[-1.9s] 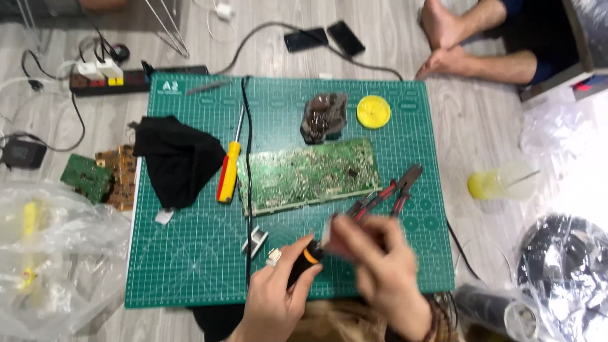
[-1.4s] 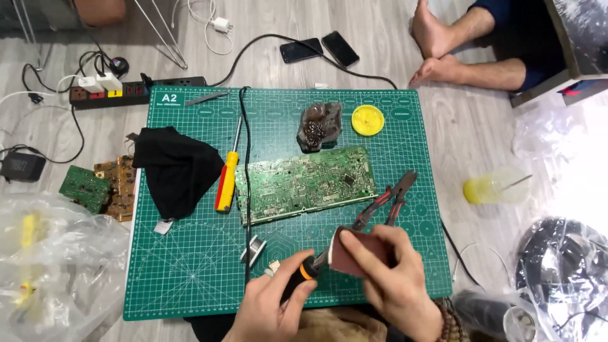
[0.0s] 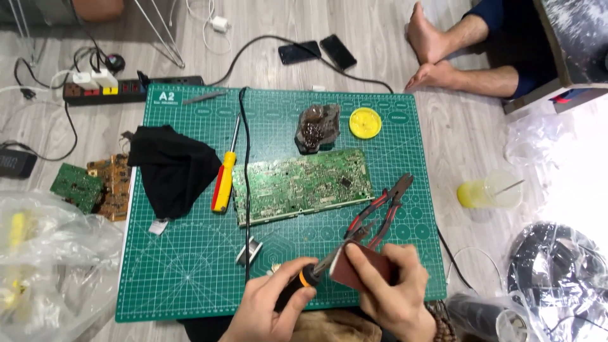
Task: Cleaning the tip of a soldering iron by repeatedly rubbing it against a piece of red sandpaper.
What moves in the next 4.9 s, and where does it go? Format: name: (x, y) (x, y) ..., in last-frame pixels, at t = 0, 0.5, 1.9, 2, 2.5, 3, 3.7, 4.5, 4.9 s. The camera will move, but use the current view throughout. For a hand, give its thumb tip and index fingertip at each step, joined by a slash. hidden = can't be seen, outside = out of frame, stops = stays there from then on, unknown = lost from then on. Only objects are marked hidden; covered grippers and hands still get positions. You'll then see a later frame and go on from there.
soldering iron with black and orange handle: (310, 275) (311, 279) (309, 281) (308, 280) (309, 283) (301, 285) (295, 296) (295, 270) (301, 270)
piece of red sandpaper: (359, 268) (373, 255) (363, 250) (344, 259) (341, 258) (338, 264) (327, 273) (332, 270) (345, 260)
left hand: (309, 293)/(314, 263) (313, 296)/(317, 270) (300, 289)/(318, 288) (298, 286)/(315, 290) (300, 289)/(313, 297) (293, 279)/(314, 305) (294, 279)/(313, 294) (292, 282)/(304, 277) (293, 273)/(313, 275)
right hand: (357, 270)/(353, 249) (371, 256)/(372, 237) (352, 261)/(357, 232) (337, 275)/(340, 248) (343, 271)/(342, 243) (332, 284)/(334, 246) (325, 289)/(316, 260) (325, 286)/(321, 255) (325, 278)/(336, 249)

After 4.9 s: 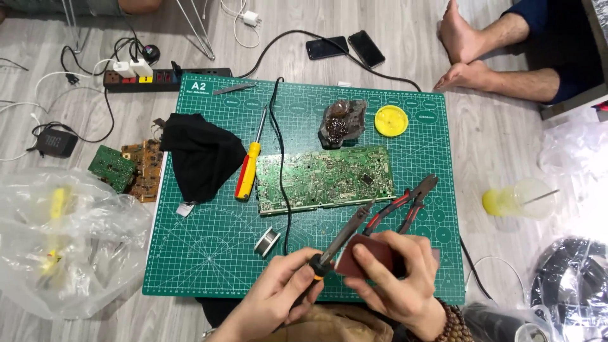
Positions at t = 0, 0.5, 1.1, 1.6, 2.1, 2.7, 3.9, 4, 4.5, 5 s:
soldering iron with black and orange handle: (321, 264) (320, 275) (320, 271) (315, 266) (315, 270) (317, 272) (316, 278) stops
piece of red sandpaper: (366, 258) (368, 258) (363, 258) (412, 271) (414, 277) (418, 274) (412, 276) (418, 273) (419, 272) (412, 273)
left hand: (314, 266)/(333, 271) (309, 275)/(337, 280) (315, 284)/(331, 269) (317, 285)/(319, 257) (316, 286)/(316, 255) (317, 289)/(315, 256) (315, 293)/(315, 260) stops
right hand: (344, 275)/(357, 247) (351, 268)/(366, 241) (351, 268)/(359, 241) (426, 274)/(421, 242) (400, 249)/(426, 212) (402, 242)/(435, 219) (397, 247)/(428, 228) (408, 244)/(436, 226) (410, 242)/(443, 227) (398, 248)/(427, 229)

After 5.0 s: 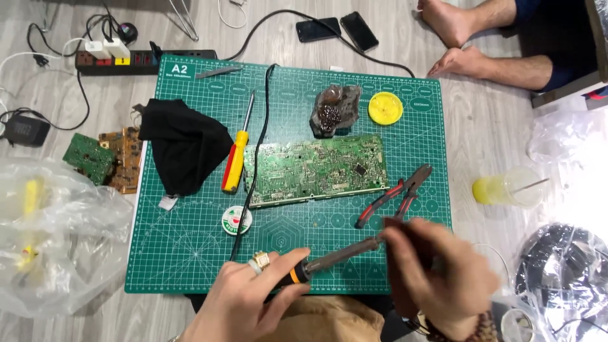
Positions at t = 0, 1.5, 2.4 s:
right hand: (390, 238)/(421, 219) (386, 244)/(405, 229) (413, 250)/(417, 238)

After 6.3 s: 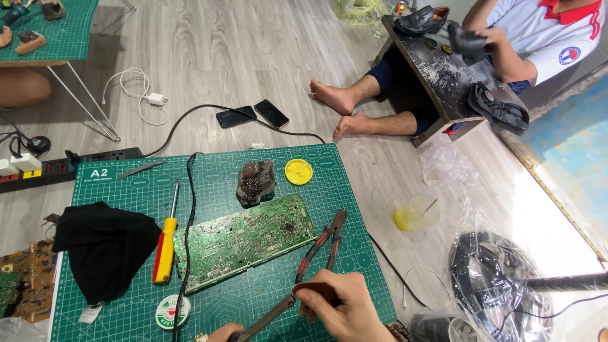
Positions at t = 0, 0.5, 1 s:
piece of red sandpaper: (316, 293) (310, 294) (336, 274)
right hand: (299, 296)/(303, 301) (290, 296)/(293, 299) (324, 275)/(320, 279)

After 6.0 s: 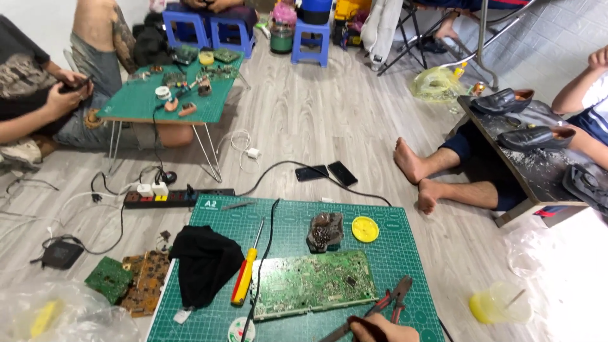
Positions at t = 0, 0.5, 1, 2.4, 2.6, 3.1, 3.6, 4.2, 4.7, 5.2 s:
piece of red sandpaper: (368, 328) (364, 326) (370, 334) (369, 324) (368, 322) (379, 328) (412, 338) outside outside outside
right hand: (355, 327)/(356, 325) (353, 324)/(350, 321) (356, 331)/(355, 337) (354, 320)/(355, 329) (353, 319)/(350, 327) (363, 321)/(362, 337) (409, 329)/(417, 306) outside outside outside/(385, 334)

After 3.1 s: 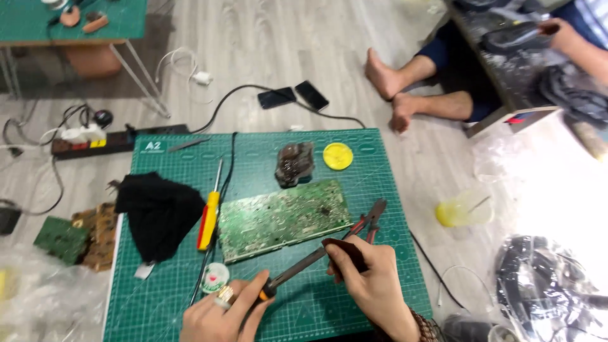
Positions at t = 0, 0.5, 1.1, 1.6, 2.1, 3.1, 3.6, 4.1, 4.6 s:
soldering iron with black and orange handle: (270, 288) (267, 295) (273, 294) (274, 294) (274, 294) (273, 299) (244, 300) (255, 292) (270, 295)
piece of red sandpaper: (347, 255) (378, 259) (367, 275) (363, 279) (370, 271) (375, 266) (356, 263) (359, 270) (355, 268)
left hand: (262, 303)/(265, 275) (262, 309)/(261, 279) (268, 308)/(271, 283) (266, 311)/(279, 292) (264, 310)/(281, 292) (274, 311)/(274, 298) (242, 315)/(242, 292) (254, 311)/(251, 279) (276, 308)/(274, 284)
right hand: (331, 250)/(330, 264) (376, 251)/(384, 229) (351, 274)/(354, 272) (343, 279)/(346, 272) (350, 267)/(353, 259) (363, 259)/(366, 245) (358, 271)/(347, 269) (359, 278)/(355, 255) (351, 268)/(341, 255)

